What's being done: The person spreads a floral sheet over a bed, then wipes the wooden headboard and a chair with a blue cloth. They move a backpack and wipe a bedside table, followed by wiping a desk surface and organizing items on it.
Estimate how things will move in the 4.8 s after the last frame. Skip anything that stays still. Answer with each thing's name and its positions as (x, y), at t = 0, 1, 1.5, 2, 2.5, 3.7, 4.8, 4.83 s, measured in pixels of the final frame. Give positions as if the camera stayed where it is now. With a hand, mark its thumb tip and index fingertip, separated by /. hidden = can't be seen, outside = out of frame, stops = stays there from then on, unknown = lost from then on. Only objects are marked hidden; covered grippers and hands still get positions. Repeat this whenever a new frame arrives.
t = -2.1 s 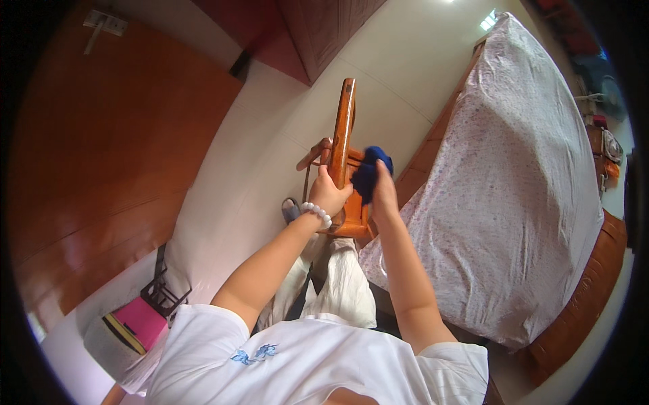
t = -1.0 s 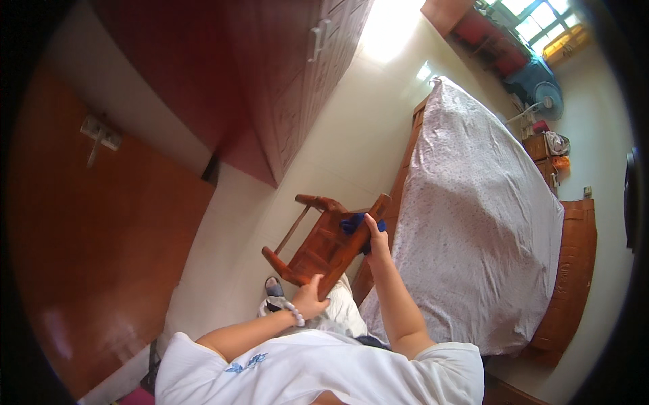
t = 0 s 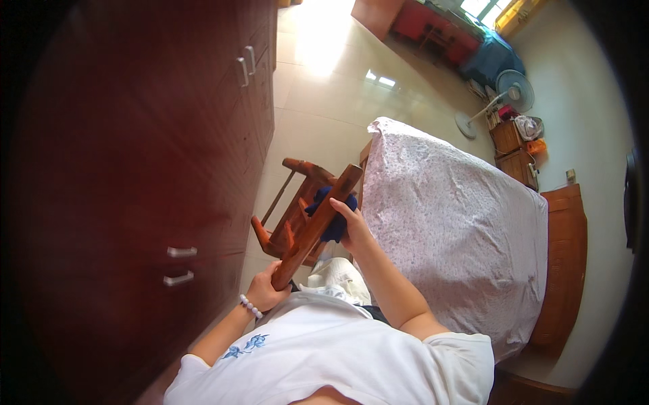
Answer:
small wooden chair: (304, 218) (381, 16) (404, 30) (399, 36) (376, 55) (352, 89) (373, 23) (372, 19)
blue cloth: (331, 213) (375, 57) (374, 58) (360, 67) (367, 79) (377, 120) (386, 84) (384, 81)
left hand: (290, 285)/(285, 263) (337, 84)/(337, 75) (379, 52)/(378, 43) (376, 54)/(376, 52) (336, 52)/(341, 50) (330, 49)/(335, 50) (361, 54)/(361, 50) (362, 55)/(363, 51)
right hand: (334, 199)/(326, 194) (377, 50)/(373, 54) (374, 54)/(371, 55) (363, 65)/(361, 68) (364, 80)/(363, 78) (372, 116)/(374, 121) (385, 82)/(386, 84) (384, 80)/(385, 81)

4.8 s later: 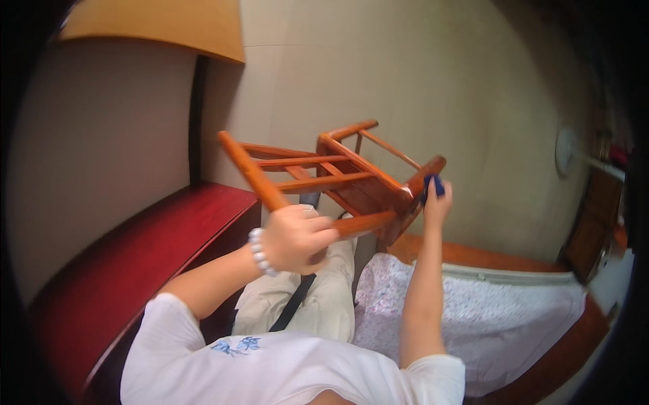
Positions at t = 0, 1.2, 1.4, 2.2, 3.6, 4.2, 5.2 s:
small wooden chair: (347, 184) (113, 200) (133, 179) (167, 154) (174, 151) hidden hidden
blue cloth: (432, 186) (214, 180) (239, 194) (283, 201) (514, 266) (550, 310) (576, 308)
left hand: (329, 251)/(330, 240) (190, 178)/(192, 170) (174, 158)/(175, 155) (154, 171)/(146, 159) (357, 173)/(364, 144) (542, 192)/(546, 185) (591, 255)/(590, 254)
right hand: (432, 184)/(436, 184) (213, 179)/(213, 153) (227, 190)/(232, 168) (269, 191)/(286, 172) (526, 256)/(532, 251) (558, 311)/(556, 310) (578, 315)/(575, 312)

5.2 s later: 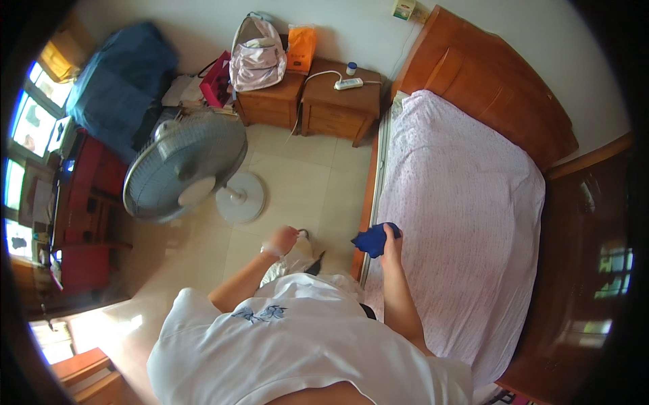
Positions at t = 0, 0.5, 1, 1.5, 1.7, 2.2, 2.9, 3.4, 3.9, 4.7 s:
blue cloth: (374, 239) (393, 153) (370, 98) (370, 99) (365, 84) (343, 98) (355, 92) (372, 100) (370, 125) (466, 27)
white power strip: (349, 84) (349, 84) (349, 84) (356, 83) (361, 77) (357, 79) (357, 79) (353, 83) stops
left hand: (295, 237)/(296, 233) (328, 162)/(330, 161) (349, 104)/(346, 93) (351, 88)/(348, 83) (358, 81)/(353, 78) (357, 83)/(348, 81) (356, 82)/(348, 82) (349, 89)/(345, 84) (342, 98)/(339, 89) (445, 16)/(452, 7)
right hand: (387, 225)/(386, 225) (400, 142)/(395, 145) (371, 106)/(373, 99) (366, 103)/(374, 94) (360, 86)/(369, 79) (341, 102)/(345, 92) (356, 96)/(356, 88) (366, 105)/(375, 95) (370, 125)/(376, 126) (471, 26)/(475, 26)

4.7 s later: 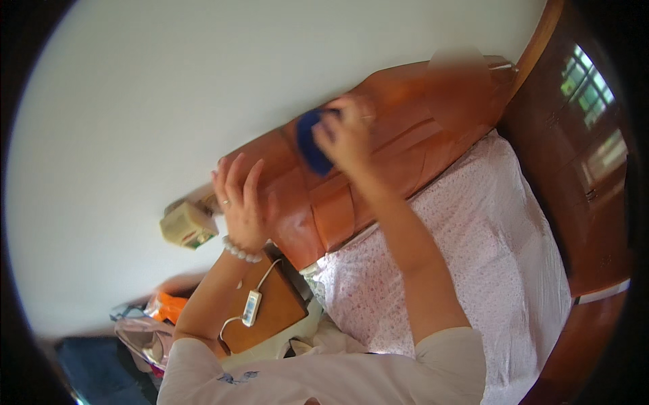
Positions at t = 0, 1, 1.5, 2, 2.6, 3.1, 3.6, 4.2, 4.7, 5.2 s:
blue cloth: (317, 140) (453, 84) (453, 152) (333, 131) (325, 237) (325, 198) (365, 108) (446, 79) (434, 161) (316, 249)
left hand: (265, 194)/(258, 162) (267, 175)/(243, 150) (262, 176)/(241, 150) (276, 213)/(251, 181) (286, 264)/(280, 246) (322, 256)/(329, 240) (396, 140)/(390, 105) (441, 111)/(463, 98) (429, 176)/(439, 164) (303, 262)/(312, 255)
right hand: (326, 126)/(333, 117) (442, 90)/(454, 87) (441, 155)/(448, 156) (315, 140)/(321, 125) (305, 241)/(322, 231) (302, 215)/(321, 200) (387, 126)/(396, 107) (359, 175)/(379, 168) (352, 245)/(360, 233) (364, 285)/(366, 275)

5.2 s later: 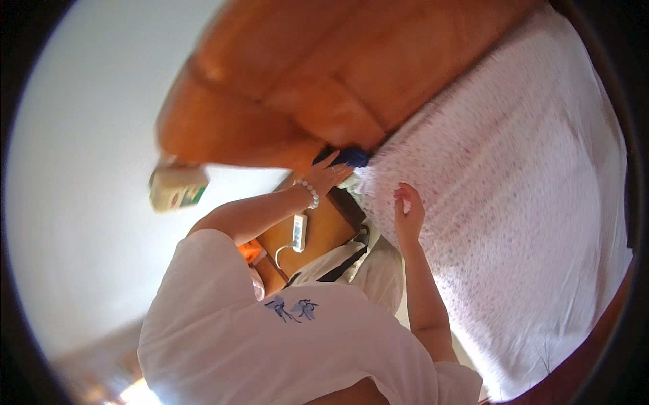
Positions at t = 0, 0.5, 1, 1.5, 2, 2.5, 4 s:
blue cloth: (343, 158) (223, 120) (319, 164) (289, 139) (341, 204) (276, 300) (267, 294)
left hand: (330, 177)/(340, 166) (252, 141)/(211, 133) (323, 160)/(324, 153) (314, 143)/(285, 134) (337, 207)/(334, 196) (276, 299)/(276, 300) (269, 298)/(266, 295)
right hand: (400, 199)/(401, 185) (189, 133)/(175, 116) (183, 134)/(174, 105) (192, 116)/(185, 89) (190, 120)/(178, 101) (239, 303)/(210, 290) (230, 243)/(218, 240)

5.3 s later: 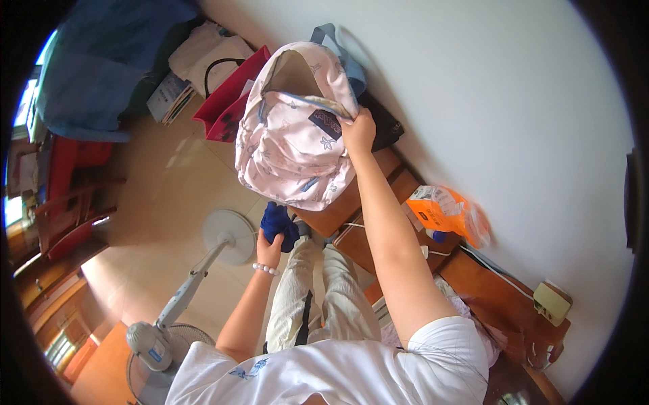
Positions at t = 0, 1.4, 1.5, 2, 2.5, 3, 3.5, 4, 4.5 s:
blue cloth: (279, 225) (263, 154) (302, 163) (294, 119) (288, 113) (304, 188) (288, 172) (293, 225) (306, 241)
pink backpack with blue straps: (296, 127) (331, 327) (333, 332) (335, 309) (338, 306) (333, 301) (367, 231) (335, 123) (338, 110)
black handbag with chain strap: (382, 122) (360, 281) (355, 292) (367, 285) (373, 292) (366, 286) (373, 237) (379, 182) hidden
left hand: (280, 234)/(272, 221) (276, 183)/(268, 175) (320, 198)/(317, 181) (308, 138)/(301, 122) (312, 126)/(303, 111) (292, 207)/(303, 193) (280, 197)/(286, 185) (296, 233)/(291, 222) (312, 248)/(303, 239)
right hand: (339, 121)/(356, 103) (398, 319)/(399, 310) (392, 330)/(391, 321) (374, 320)/(371, 316) (382, 315)/(373, 316) (382, 328)/(386, 316) (423, 278)/(431, 256) (380, 145)/(386, 136) (381, 129)/(395, 126)

